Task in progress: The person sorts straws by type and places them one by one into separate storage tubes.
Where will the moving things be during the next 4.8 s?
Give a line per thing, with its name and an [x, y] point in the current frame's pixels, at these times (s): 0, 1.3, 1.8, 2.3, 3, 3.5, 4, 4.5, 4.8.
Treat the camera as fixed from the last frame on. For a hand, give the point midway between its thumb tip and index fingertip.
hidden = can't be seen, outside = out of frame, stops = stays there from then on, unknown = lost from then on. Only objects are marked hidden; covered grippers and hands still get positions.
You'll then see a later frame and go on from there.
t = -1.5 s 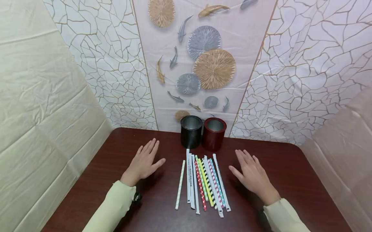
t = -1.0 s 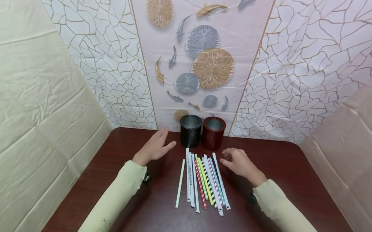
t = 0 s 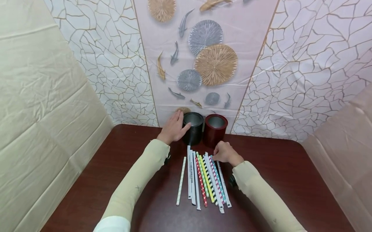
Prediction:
blue patterned straw: [219, 180] [219, 181] [221, 175] [222, 156] [219, 120] [212, 101] [205, 100] [202, 108] [199, 116]
right hand: [219, 158] [215, 158] [218, 152] [218, 133] [221, 101] [218, 86] [213, 86] [209, 97] [207, 101]

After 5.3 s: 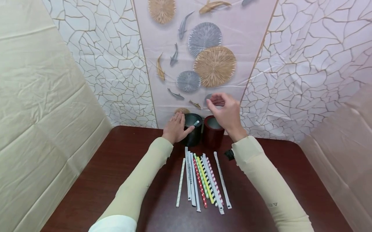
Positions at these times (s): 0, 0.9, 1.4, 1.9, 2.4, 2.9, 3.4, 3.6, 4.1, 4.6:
pink and white striped straw: [215, 181] [215, 181] [215, 181] [215, 181] [215, 181] [216, 180] [217, 179] [217, 178] [217, 172] [216, 160]
right hand: [213, 99] [219, 127] [219, 151] [215, 160] [215, 162] [214, 160] [214, 163] [213, 161] [212, 153] [212, 140]

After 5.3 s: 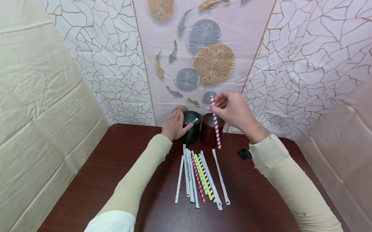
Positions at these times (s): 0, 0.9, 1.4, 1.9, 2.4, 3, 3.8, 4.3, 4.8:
pink and white striped straw: [216, 122] [207, 93] [202, 102] [197, 119] stops
right hand: [217, 105] [215, 84] [211, 94] [207, 103] [213, 100] [213, 110] [207, 138] [205, 148] [203, 156]

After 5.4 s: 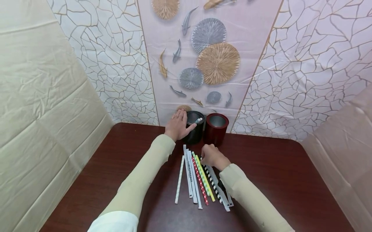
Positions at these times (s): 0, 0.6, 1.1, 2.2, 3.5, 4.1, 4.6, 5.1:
black and white striped straw: [212, 179] [212, 179] [213, 177] [219, 172] [221, 122] [217, 96] [209, 94] [201, 108]
right hand: [207, 161] [205, 160] [207, 158] [212, 150] [224, 106] [226, 83] [220, 87] [210, 101]

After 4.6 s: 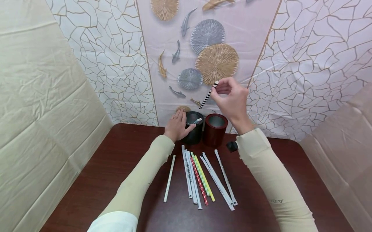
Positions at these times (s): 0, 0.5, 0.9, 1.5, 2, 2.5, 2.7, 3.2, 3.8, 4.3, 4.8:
black and white striped straw: [209, 95] [200, 108] [188, 117] stops
right hand: [219, 87] [210, 102] [210, 103] [217, 109] [217, 125] [210, 142] [207, 148] [203, 156] [202, 161] stops

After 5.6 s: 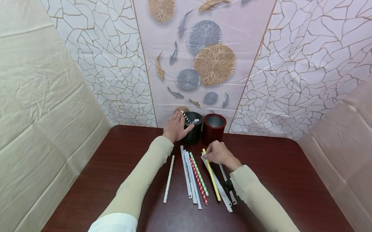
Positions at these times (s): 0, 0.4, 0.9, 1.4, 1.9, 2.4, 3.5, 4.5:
yellow straw: [212, 175] [214, 169] [216, 155] [215, 138] [211, 120] [209, 101] [199, 102] [198, 120]
right hand: [209, 156] [210, 148] [213, 136] [214, 121] [215, 105] [214, 90] [207, 95] [208, 98]

